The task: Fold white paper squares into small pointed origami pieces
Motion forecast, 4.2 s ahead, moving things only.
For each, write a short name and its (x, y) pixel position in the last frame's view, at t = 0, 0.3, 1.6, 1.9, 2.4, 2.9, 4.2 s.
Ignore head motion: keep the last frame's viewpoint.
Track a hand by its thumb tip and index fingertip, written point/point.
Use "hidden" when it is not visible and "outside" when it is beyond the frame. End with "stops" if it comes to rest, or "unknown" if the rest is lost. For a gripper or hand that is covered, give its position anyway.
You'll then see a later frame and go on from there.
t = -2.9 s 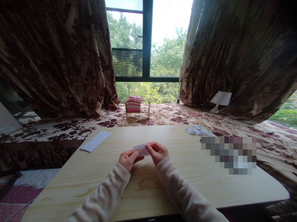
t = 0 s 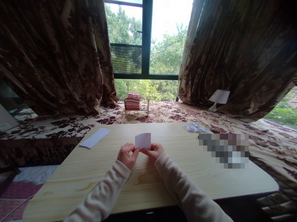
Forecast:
white creased paper sheet: (143, 141) (137, 138) (144, 150) stops
left hand: (139, 148)/(138, 155) (135, 145)/(136, 149) unknown
right hand: (141, 149)/(141, 150) (152, 139)/(151, 141) (146, 152)/(141, 150) (147, 151)/(142, 151) (149, 149)/(144, 148) (145, 149)/(146, 154) (144, 147)/(144, 148)

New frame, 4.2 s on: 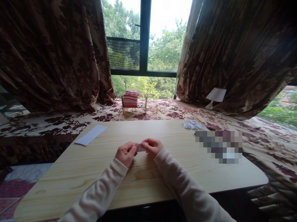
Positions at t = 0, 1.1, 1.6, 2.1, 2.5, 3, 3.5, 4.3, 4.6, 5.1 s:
left hand: (139, 145)/(142, 147) (140, 147)/(139, 151) (139, 146)/(136, 152) (141, 147)/(137, 155) (139, 146)/(138, 153) (139, 150)/(140, 155) (141, 146)/(140, 153) (141, 146)/(140, 153) (139, 144)/(139, 150) (137, 144)/(138, 149)
right hand: (141, 144)/(141, 145) (141, 146)/(141, 148) (142, 143)/(142, 147) (143, 138)/(143, 145) (140, 140)/(142, 145) (143, 139)/(145, 143) (140, 143)/(142, 143) (149, 133)/(146, 137) (142, 137)/(142, 143) (147, 135)/(145, 139)

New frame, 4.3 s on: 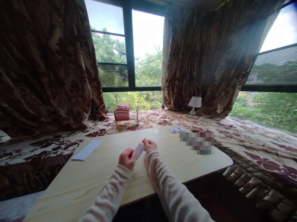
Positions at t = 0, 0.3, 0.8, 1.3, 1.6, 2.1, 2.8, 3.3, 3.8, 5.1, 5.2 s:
white creased paper sheet: (139, 150) (136, 149) (138, 148) (137, 151) (135, 151) (140, 157) (139, 157) (141, 158) (135, 152) stops
left hand: (136, 151)/(135, 157) (134, 149)/(134, 155) (132, 149)/(134, 154) (131, 148)/(132, 153) (130, 148)/(130, 153) (139, 154)/(138, 155) (133, 151)/(134, 154) (139, 152)/(139, 155) (131, 148)/(132, 151) stops
right hand: (142, 139)/(140, 144) (136, 144)/(136, 149) (140, 141)/(139, 145) (141, 148)/(143, 154) (142, 147)/(142, 143) (140, 152)/(140, 153) (140, 154)/(141, 155) (140, 154)/(141, 155) (139, 155)/(139, 146) (142, 157)/(138, 148) (142, 157)/(138, 148)

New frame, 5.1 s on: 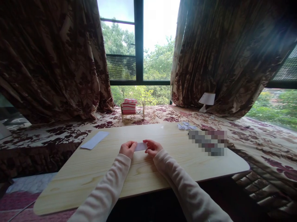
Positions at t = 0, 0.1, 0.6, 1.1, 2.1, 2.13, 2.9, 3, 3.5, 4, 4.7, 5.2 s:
white creased paper sheet: (141, 146) (141, 146) (141, 148) (145, 145) (145, 144) (145, 144) (144, 144) (144, 144) (142, 145) (144, 147) (149, 163) (151, 176)
left hand: (137, 142)/(138, 146) (138, 142)/(138, 145) (138, 143)/(139, 146) (145, 149)/(145, 145) (141, 145)/(137, 143) (140, 145)/(137, 143) (140, 146)/(138, 140) (141, 146)/(138, 141) (140, 145)/(140, 144) (140, 147)/(142, 147) (143, 157)/(146, 153) (144, 178)/(149, 173)
right hand: (147, 151)/(143, 142) (147, 151)/(143, 142) (145, 150)/(143, 144) (147, 142)/(146, 143) (149, 141)/(147, 143) (149, 141)/(147, 143) (148, 142)/(146, 144) (148, 142)/(146, 144) (147, 145)/(147, 137) (150, 147)/(147, 138) (157, 177)/(152, 177) (157, 180)/(151, 178)

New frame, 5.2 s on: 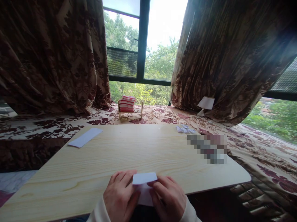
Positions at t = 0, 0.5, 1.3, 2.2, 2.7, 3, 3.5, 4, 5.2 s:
white creased paper sheet: (145, 187) (145, 180) (145, 184) (143, 188) (143, 191) (143, 191) (143, 191) (142, 191) (145, 191)
left hand: (137, 189)/(143, 182) (135, 186)/(144, 184) (137, 195)/(144, 181) (142, 195)/(146, 183) (138, 185)/(144, 181) (137, 186)/(144, 181) (137, 186)/(143, 181) (137, 187)/(143, 181) (144, 190)/(148, 178)
right hand: (152, 191)/(145, 189) (147, 157)/(145, 158) (154, 170)/(150, 172) (150, 186)/(148, 188) (151, 188)/(147, 188) (151, 189)/(147, 189) (151, 190)/(147, 189) (151, 191)/(146, 193) (155, 202)/(145, 194)

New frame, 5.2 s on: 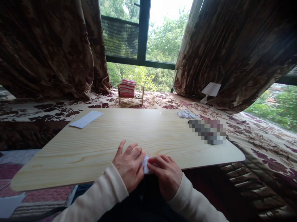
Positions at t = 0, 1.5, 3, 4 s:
white creased paper sheet: (145, 165) (152, 171) (153, 164) (154, 166)
left hand: (144, 164)/(148, 154) (145, 172)/(152, 165) (147, 171)/(150, 164) (147, 176)/(153, 165)
right hand: (154, 174)/(145, 167) (161, 164)/(158, 161) (159, 170)/(158, 172) (164, 169)/(155, 164)

